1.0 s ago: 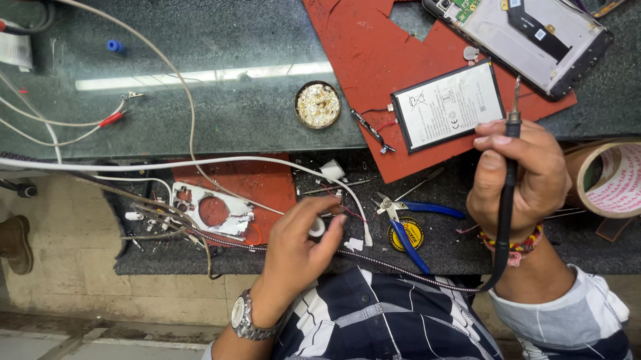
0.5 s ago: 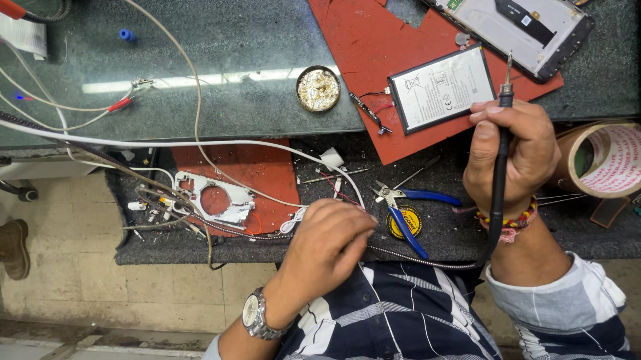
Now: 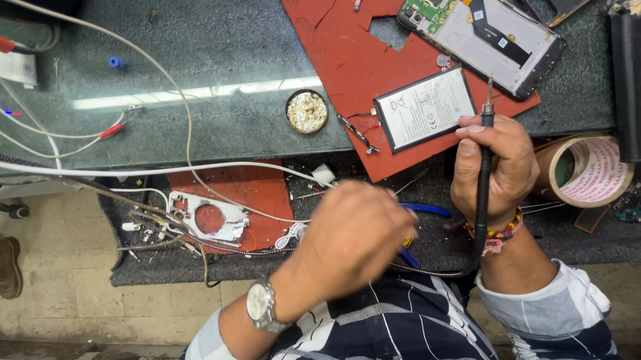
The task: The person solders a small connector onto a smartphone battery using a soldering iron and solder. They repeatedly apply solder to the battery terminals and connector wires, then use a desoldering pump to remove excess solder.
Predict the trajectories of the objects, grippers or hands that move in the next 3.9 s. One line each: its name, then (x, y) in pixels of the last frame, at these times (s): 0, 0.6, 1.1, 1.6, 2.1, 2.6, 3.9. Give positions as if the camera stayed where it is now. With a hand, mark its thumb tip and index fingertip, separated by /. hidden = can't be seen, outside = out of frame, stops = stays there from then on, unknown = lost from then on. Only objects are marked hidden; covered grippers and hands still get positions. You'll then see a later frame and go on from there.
black soldering iron: (486, 167) (488, 170) (488, 169) (487, 168) (464, 181) (374, 281) hidden
left hand: (408, 237)/(408, 220) (377, 150)/(374, 134) (376, 147)/(375, 134) (375, 148)/(372, 136) (386, 194)/(400, 171) (358, 275)/(379, 284) unknown
right hand: (464, 138)/(476, 129) (464, 150)/(479, 141) (463, 151)/(480, 143) (463, 149)/(478, 142) (446, 152)/(459, 147) (384, 209)/(395, 192) (497, 222)/(513, 214)

